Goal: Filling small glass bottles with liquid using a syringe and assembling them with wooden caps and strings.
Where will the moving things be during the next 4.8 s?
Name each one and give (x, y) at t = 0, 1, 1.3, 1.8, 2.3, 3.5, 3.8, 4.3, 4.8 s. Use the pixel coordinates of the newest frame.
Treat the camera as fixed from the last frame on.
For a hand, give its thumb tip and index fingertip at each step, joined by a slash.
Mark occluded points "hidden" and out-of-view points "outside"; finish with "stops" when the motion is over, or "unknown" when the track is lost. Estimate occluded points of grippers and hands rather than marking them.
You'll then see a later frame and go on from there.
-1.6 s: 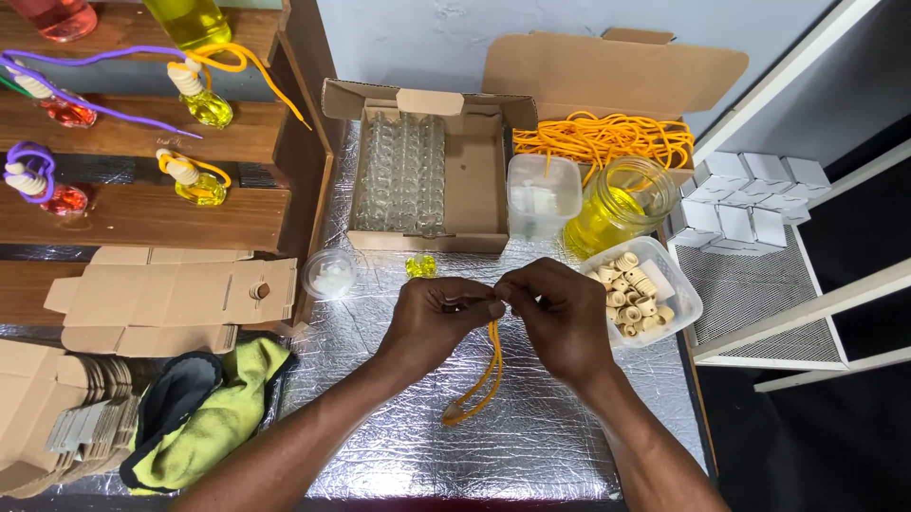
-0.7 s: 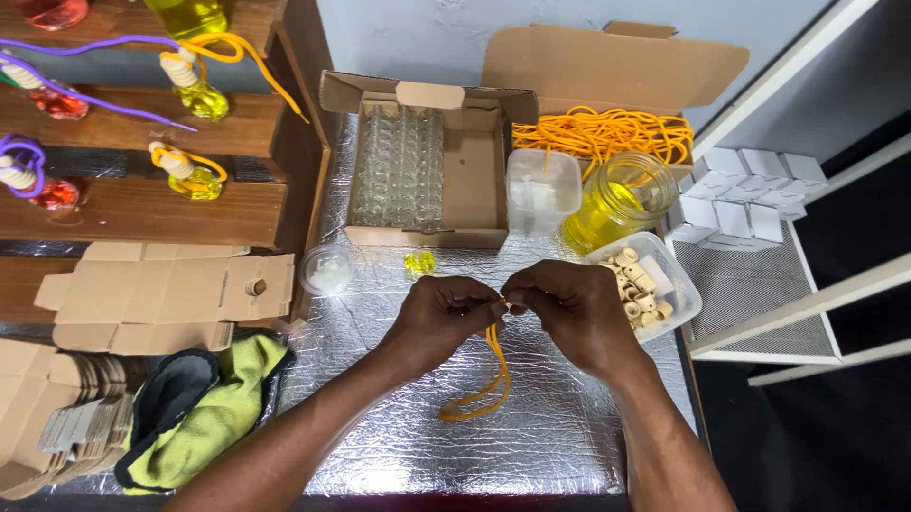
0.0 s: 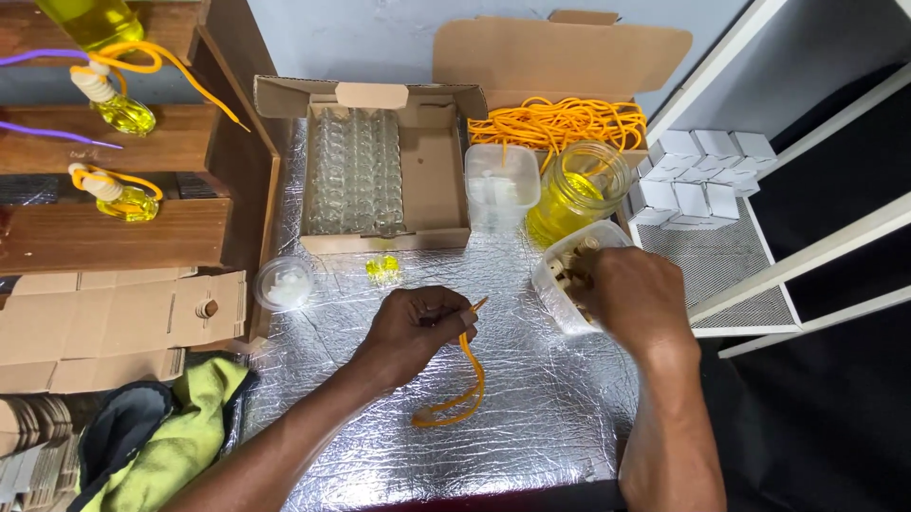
clear plastic tub of wooden caps: (581, 276) (583, 277) (582, 279) (583, 280) (592, 275) (573, 281) (562, 278) (503, 261) (506, 257)
left hand: (475, 317)/(479, 315) (474, 330)/(484, 326) (468, 327)/(474, 326) (471, 327)/(478, 335) (477, 330)/(482, 337) (476, 333)/(479, 340) (472, 334)/(478, 331) (473, 334)/(479, 331) (469, 322)/(476, 318)
right hand: (572, 294)/(579, 280) (576, 316)/(579, 309) (573, 308)/(577, 311) (578, 328)/(567, 333) (590, 373)/(578, 310) (570, 314)/(572, 322) (554, 305)/(542, 308) (491, 268)/(478, 264) (512, 265)/(500, 251)

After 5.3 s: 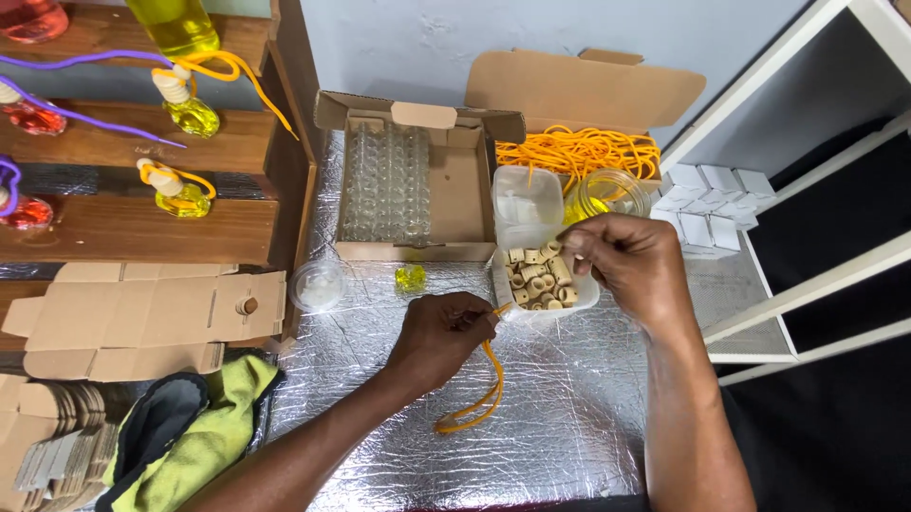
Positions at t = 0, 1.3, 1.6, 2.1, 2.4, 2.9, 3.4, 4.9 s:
small wooden bead: hidden (513, 288) (510, 286) (509, 289) (506, 291) (503, 292) (499, 298) (497, 297)
left hand: (488, 323)/(493, 319) (488, 307)/(494, 304) stops
right hand: (568, 234)/(564, 239) (521, 281)/(512, 277) (514, 288)/(506, 277) (512, 293)/(506, 277) (510, 296)/(505, 281) (503, 296)/(500, 280) (501, 301)/(497, 288) (505, 297)/(494, 289)

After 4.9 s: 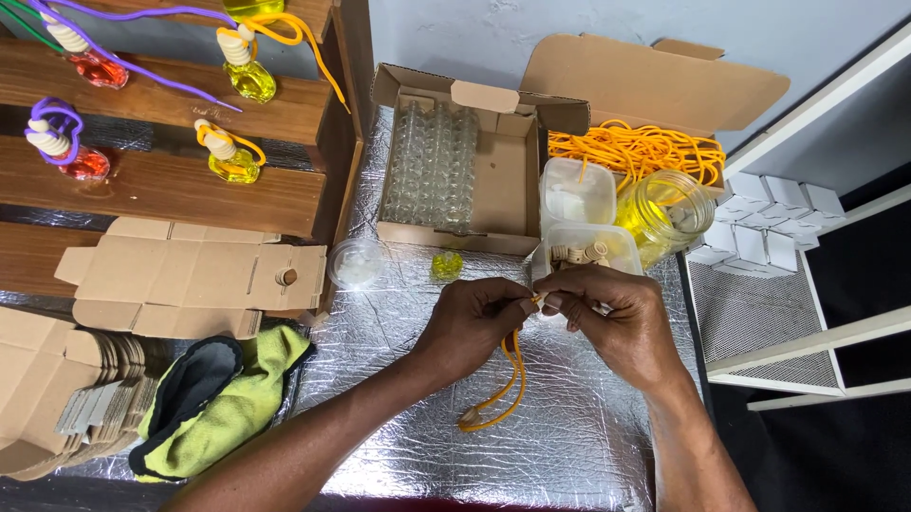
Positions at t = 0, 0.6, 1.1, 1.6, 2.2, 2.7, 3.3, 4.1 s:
orange cord with wooden cap: (517, 373) (518, 370) (518, 373) (518, 382) (597, 318) (583, 305) (539, 323) (537, 297)
left hand: (527, 305)/(538, 304) (524, 302)/(534, 301) (528, 305)/(538, 304) (550, 325)/(554, 299) (555, 356)/(553, 354) (546, 339)/(546, 331) (532, 327)/(537, 317) (524, 300)/(537, 277)
right hand: (549, 298)/(539, 288) (540, 301)/(537, 292) (549, 301)/(549, 295) (550, 294)/(548, 300) (676, 270)/(676, 281) (686, 276)/(704, 251) (556, 313)/(571, 316) (556, 296)/(554, 297)

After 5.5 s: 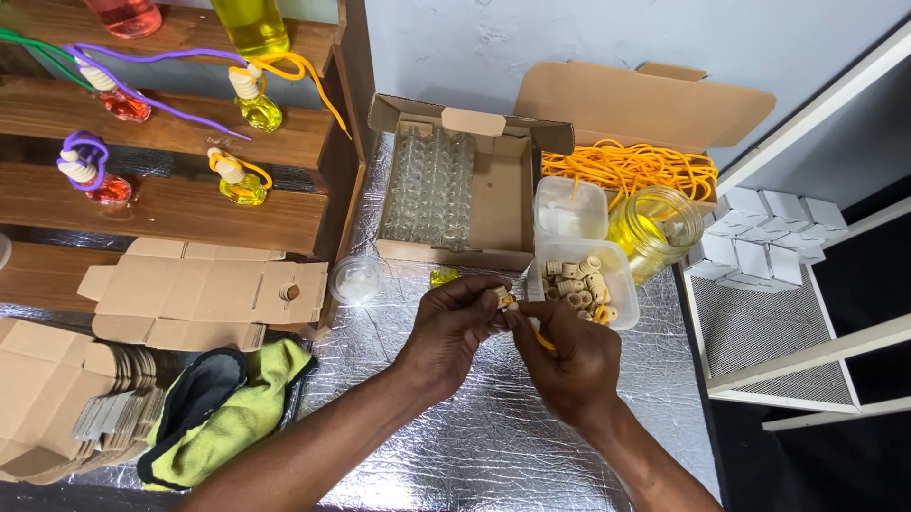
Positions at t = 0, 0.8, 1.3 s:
orange cord with wooden cap: (524, 314) (509, 302) (514, 298)

